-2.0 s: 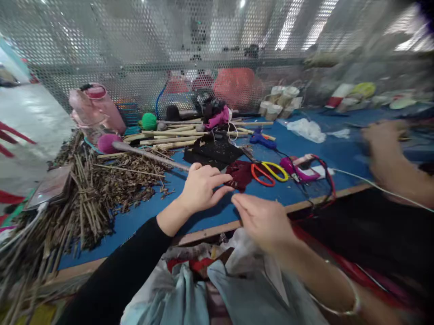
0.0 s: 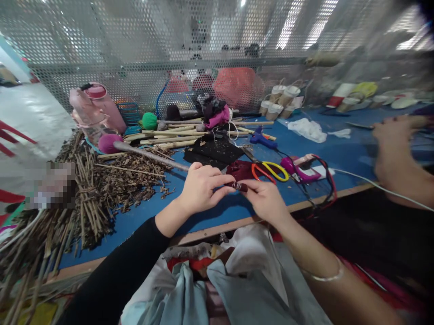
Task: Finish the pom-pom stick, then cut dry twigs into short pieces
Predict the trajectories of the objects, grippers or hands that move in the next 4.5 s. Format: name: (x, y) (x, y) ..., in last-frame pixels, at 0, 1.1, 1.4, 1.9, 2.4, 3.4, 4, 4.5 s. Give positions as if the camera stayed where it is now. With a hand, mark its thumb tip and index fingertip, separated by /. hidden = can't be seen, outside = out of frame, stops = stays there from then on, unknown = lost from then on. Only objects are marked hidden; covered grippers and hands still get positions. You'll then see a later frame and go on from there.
grey yarn strand: (239, 187) (236, 183) (236, 201) (238, 217) stops
blue hot glue gun: (262, 139) (262, 139) (262, 139) (260, 135) (273, 120) (278, 176) (279, 178) (304, 154)
left hand: (235, 189)/(234, 180) (236, 191)/(229, 181) (234, 191)/(229, 182) (234, 194)/(227, 175) (234, 195)/(221, 183) stops
right hand: (237, 186)/(232, 189) (236, 173)/(233, 179) (245, 209)/(245, 222) (264, 145)/(266, 136) (267, 126)/(263, 132) (290, 189)/(279, 192) (291, 190)/(284, 199) (307, 165)/(288, 165)

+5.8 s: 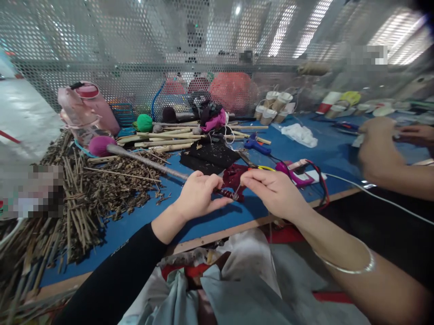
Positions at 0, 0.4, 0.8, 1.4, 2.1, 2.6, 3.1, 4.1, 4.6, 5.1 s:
grey yarn strand: (238, 189) (230, 197) (236, 189) (233, 188) (231, 187) (231, 183) (224, 197) (231, 187) (232, 191) (230, 187)
left hand: (234, 203)/(219, 189) (229, 194)/(219, 184) (228, 196)/(220, 190) (226, 195)/(220, 189) (227, 193)/(221, 188) (223, 189)/(221, 187) stops
right hand: (244, 179)/(243, 191) (229, 204)/(227, 208) (241, 179)/(238, 183) (236, 178)/(232, 183) (232, 180)/(229, 183) (235, 176)/(232, 182) (225, 205)/(220, 210) (238, 182)/(231, 185) (240, 194)/(235, 197) (231, 184)/(229, 187)

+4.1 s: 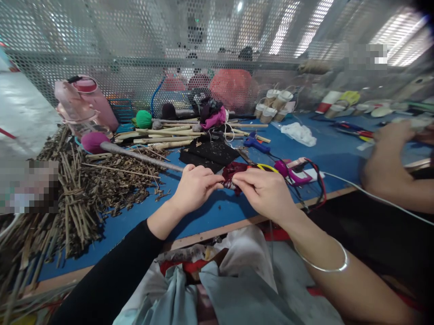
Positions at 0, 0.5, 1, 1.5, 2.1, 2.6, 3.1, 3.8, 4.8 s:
grey yarn strand: (231, 183) (232, 188) (230, 184) (234, 185) (235, 185) (226, 190) (230, 187) (224, 191) (228, 186)
right hand: (238, 178)/(231, 182) (239, 190)/(235, 194) (231, 181)/(229, 184) (239, 181)/(233, 184) (241, 184)/(234, 190) (224, 192)/(219, 197) (236, 184)/(231, 189) (221, 199)/(217, 208) (233, 183)/(231, 187)

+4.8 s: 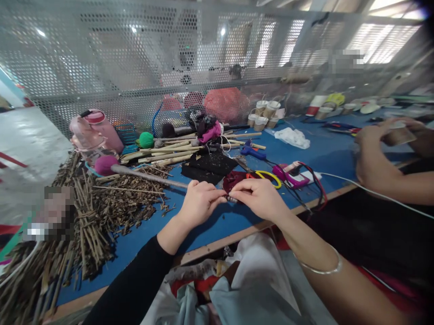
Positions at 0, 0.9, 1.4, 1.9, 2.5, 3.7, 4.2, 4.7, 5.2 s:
grey yarn strand: (229, 196) (232, 196) (231, 196) (224, 202) (226, 200) (227, 193) (225, 197) (220, 202) (222, 197)
right hand: (232, 193)/(231, 197) (236, 191)/(231, 196) (234, 191)/(232, 196) (223, 207)/(220, 216) (224, 204)/(222, 209) (231, 186)/(230, 193) (228, 204)/(225, 213) (221, 207)/(216, 216) (223, 198)/(218, 201)

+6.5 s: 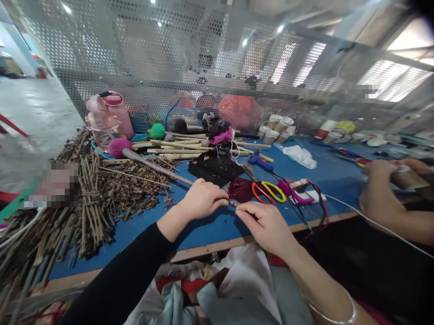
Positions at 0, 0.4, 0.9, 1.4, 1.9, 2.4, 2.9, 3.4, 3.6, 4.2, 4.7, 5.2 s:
grey yarn strand: (235, 207) (233, 208) (238, 206) (234, 201) (232, 205) (232, 198) (236, 198) (233, 201) (233, 206) (230, 205) (227, 203) (235, 194)
right hand: (240, 211)/(234, 215) (238, 206)/(234, 213) (241, 201)/(239, 208) (235, 199)/(233, 203) (234, 212)/(228, 219) (234, 200)/(233, 210) (241, 195)/(239, 201) (230, 204)/(227, 210) (236, 213)/(228, 218) (232, 213)/(227, 219) (226, 209)/(222, 216) (231, 195)/(229, 201)

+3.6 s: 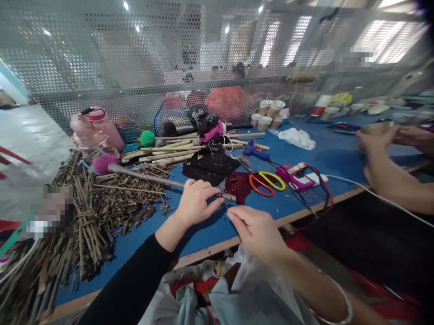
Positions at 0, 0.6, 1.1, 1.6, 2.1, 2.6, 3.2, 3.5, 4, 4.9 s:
grey yarn strand: (227, 205) (224, 204) (223, 202) (228, 192) (229, 194) (224, 198) (223, 199) (229, 191) (222, 196) (223, 188)
right hand: (231, 212)/(224, 218) (227, 212)/(224, 219) (222, 209)/(219, 216) (224, 194)/(224, 199) (231, 189)/(231, 194) (226, 200)/(229, 211) (223, 208)/(222, 219) (232, 186)/(231, 193) (225, 200)/(222, 207) (226, 188)/(224, 193)

